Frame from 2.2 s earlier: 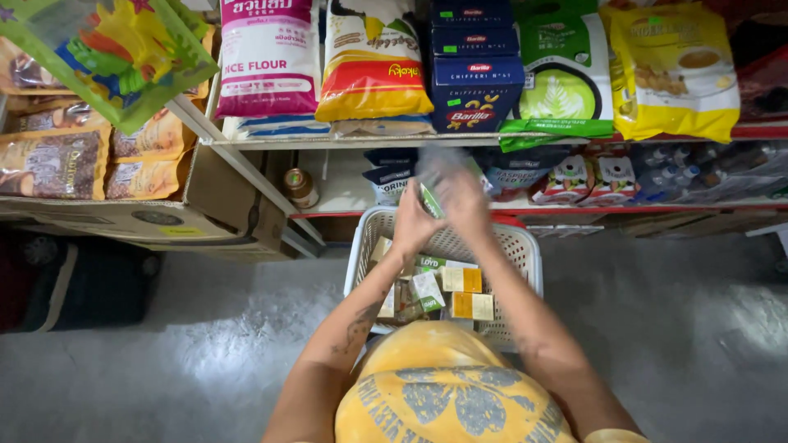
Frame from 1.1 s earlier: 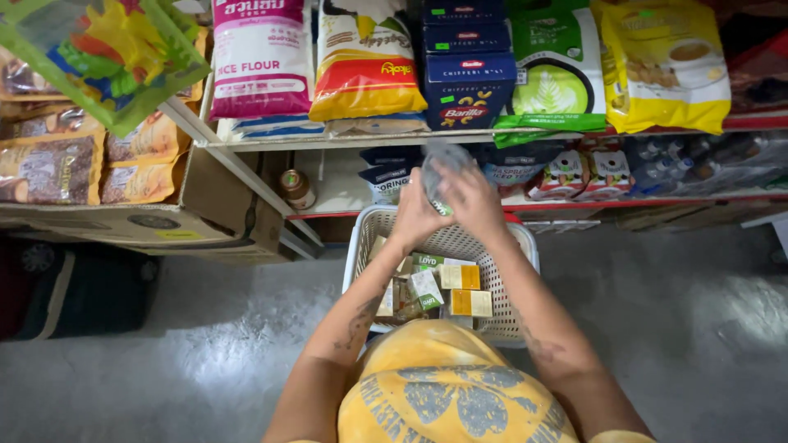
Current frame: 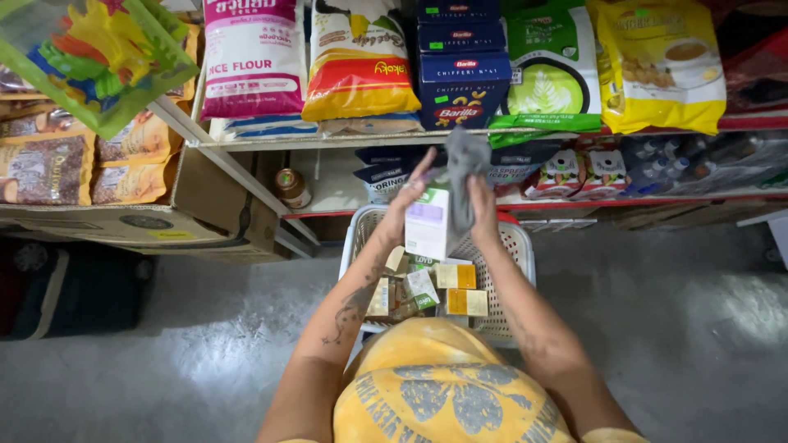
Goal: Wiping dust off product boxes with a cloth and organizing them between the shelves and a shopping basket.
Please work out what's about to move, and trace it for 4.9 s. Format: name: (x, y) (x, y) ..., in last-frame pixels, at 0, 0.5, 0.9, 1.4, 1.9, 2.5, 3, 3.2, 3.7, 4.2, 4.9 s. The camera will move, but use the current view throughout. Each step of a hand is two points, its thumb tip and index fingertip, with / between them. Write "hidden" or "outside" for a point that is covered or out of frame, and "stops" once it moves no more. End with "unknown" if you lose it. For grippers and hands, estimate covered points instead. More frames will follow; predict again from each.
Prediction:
grey cleaning cloth: (464, 170) (453, 168) (455, 194) (466, 153) (479, 165) (429, 208) (480, 146) (500, 172) outside outside outside
green, white and purple Loyd tea box: (430, 221) (417, 216) (430, 200) (441, 190) (442, 202) (436, 177) (438, 187) (456, 197) outside outside outside
left hand: (420, 184)/(432, 151) (402, 173)/(430, 157) (418, 172)/(391, 146) (455, 210)/(434, 161) (418, 189)/(435, 179) (404, 183)/(441, 185) (412, 186)/(444, 182) (426, 192)/(435, 174) unknown
right hand: (471, 187)/(459, 173) (449, 183)/(447, 164) (424, 223)/(463, 174) (459, 174)/(464, 174) (485, 164)/(477, 165) (414, 234)/(406, 213) (471, 171)/(464, 175) (487, 178)/(483, 171) outside outside outside

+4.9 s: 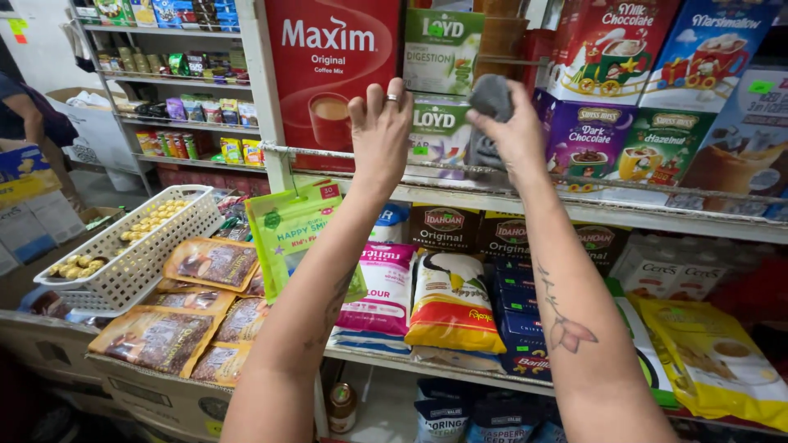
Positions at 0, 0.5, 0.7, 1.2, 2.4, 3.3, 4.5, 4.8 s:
grey cleaning cloth: (490, 108) (476, 110) (475, 109) hidden outside (554, 431) (546, 413) outside
green and white Loyd Digestion tea box: outside outside outside outside outside outside (507, 410) (513, 407)
left hand: (391, 130)/(400, 99) (398, 114)/(408, 84) (401, 113)/(412, 83) unknown
right hand: (469, 115)/(491, 87) (462, 131)/(481, 96) (460, 131)/(483, 95) (508, 253)/(526, 226) outside (540, 437)/(549, 411) (547, 435)/(557, 405) outside

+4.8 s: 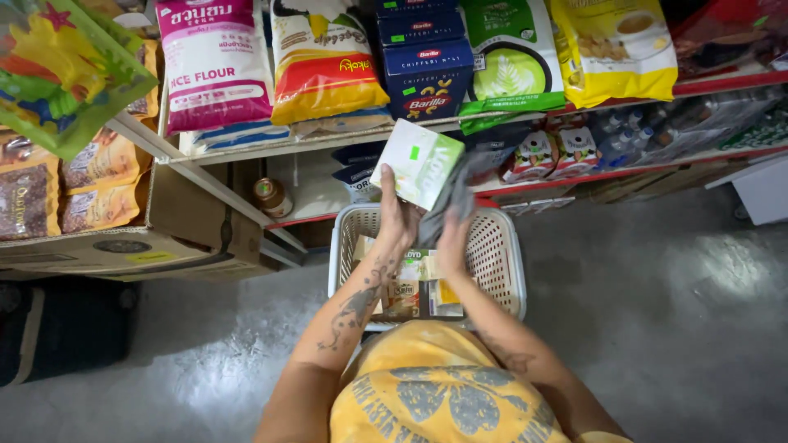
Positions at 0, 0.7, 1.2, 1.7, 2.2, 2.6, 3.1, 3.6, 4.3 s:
grey cleaning cloth: (449, 201) (490, 160) (495, 202) (489, 216) (475, 190) (467, 200) (474, 223) (483, 250) (469, 218)
green and white Loyd Digestion tea box: (417, 164) (442, 212) (434, 206) (449, 196) (445, 212) (436, 217) (444, 211) (459, 202) (436, 198)
left hand: (388, 170)/(413, 163) (425, 191)/(423, 164) (425, 206)/(411, 186) (440, 211)/(422, 171) (436, 208)/(438, 161) (417, 200)/(435, 166) (436, 190)/(418, 170) (448, 183)/(422, 149) (412, 181)/(406, 172)
right hand: (454, 203)/(474, 181) (475, 173)/(481, 145) (496, 207)/(496, 195) (499, 173)/(474, 171) (470, 191)/(474, 157) (460, 193)/(467, 167) (473, 201)/(479, 180) (474, 205)/(455, 190) (468, 185)/(465, 178)

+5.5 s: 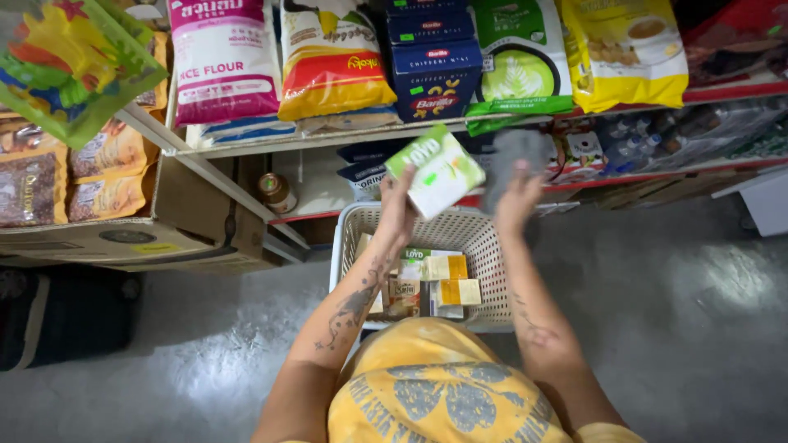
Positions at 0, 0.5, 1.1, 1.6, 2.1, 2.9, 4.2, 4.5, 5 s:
grey cleaning cloth: (513, 162) (446, 171) (447, 168) (444, 153) (448, 188) (452, 185) (445, 178) (425, 199) (452, 188)
green and white Loyd Digestion tea box: (435, 171) (429, 190) (413, 185) (410, 189) (407, 177) (418, 197) (403, 198) (396, 172) (429, 165)
left hand: (409, 171)/(413, 165) (437, 213)/(418, 168) (422, 167)/(395, 162) (407, 162)/(393, 166) (368, 158)/(386, 161) (398, 161)/(403, 166) (365, 168)/(380, 128) (354, 166)/(379, 147) (383, 158)/(376, 138)
right hand: (512, 164)/(518, 153) (446, 166)/(446, 149) (451, 180)/(456, 153) (426, 170)/(431, 140) (455, 179)/(447, 170) (446, 158)/(441, 139) (434, 158)/(429, 129) (418, 221)/(424, 179) (435, 194)/(469, 153)

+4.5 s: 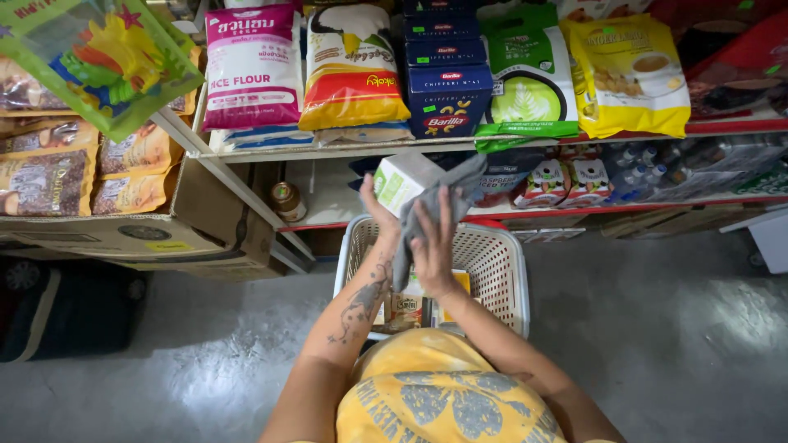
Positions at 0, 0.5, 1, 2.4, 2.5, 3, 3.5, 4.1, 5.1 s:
grey cleaning cloth: (433, 212) (460, 204) (477, 160) (454, 178) (440, 172) (430, 183) (478, 189) hidden outside
green and white Loyd Digestion tea box: (406, 187) (439, 181) (438, 177) (426, 177) (408, 179) (421, 194) (437, 159) hidden outside
left hand: (367, 178)/(391, 162) (395, 172)/(390, 153) (443, 202)/(416, 162) (388, 163)/(412, 167) (389, 164)/(401, 173) (442, 219)/(420, 180) (407, 174)/(391, 127) unknown
right hand: (425, 233)/(433, 193) (443, 208)/(478, 172) (473, 166)/(475, 153) (446, 184)/(443, 161) (425, 195)/(418, 172) (432, 173)/(431, 163) (461, 204)/(476, 163) unknown

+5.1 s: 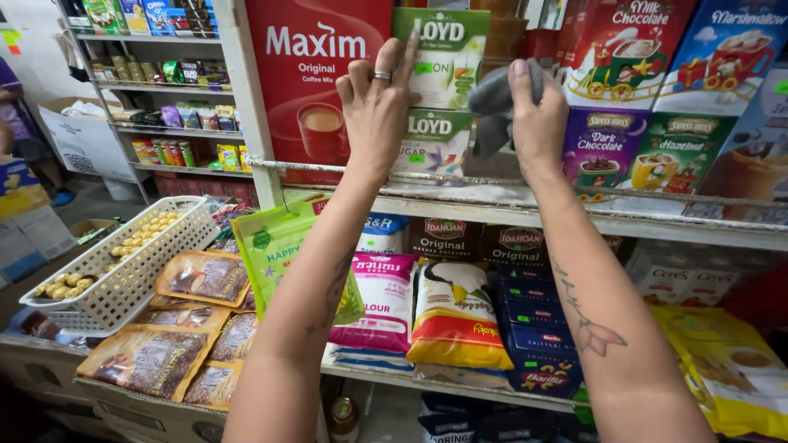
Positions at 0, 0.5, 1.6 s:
grey cleaning cloth: (499, 101) (478, 156) (480, 161)
green and white Loyd Digestion tea box: (440, 58) (444, 73) (444, 73)
left hand: (411, 96)/(411, 32) (435, 136)/(421, 114) (427, 142)/(419, 144)
right hand: (506, 78)/(510, 74) (456, 154)/(478, 145) (460, 155)/(465, 144)

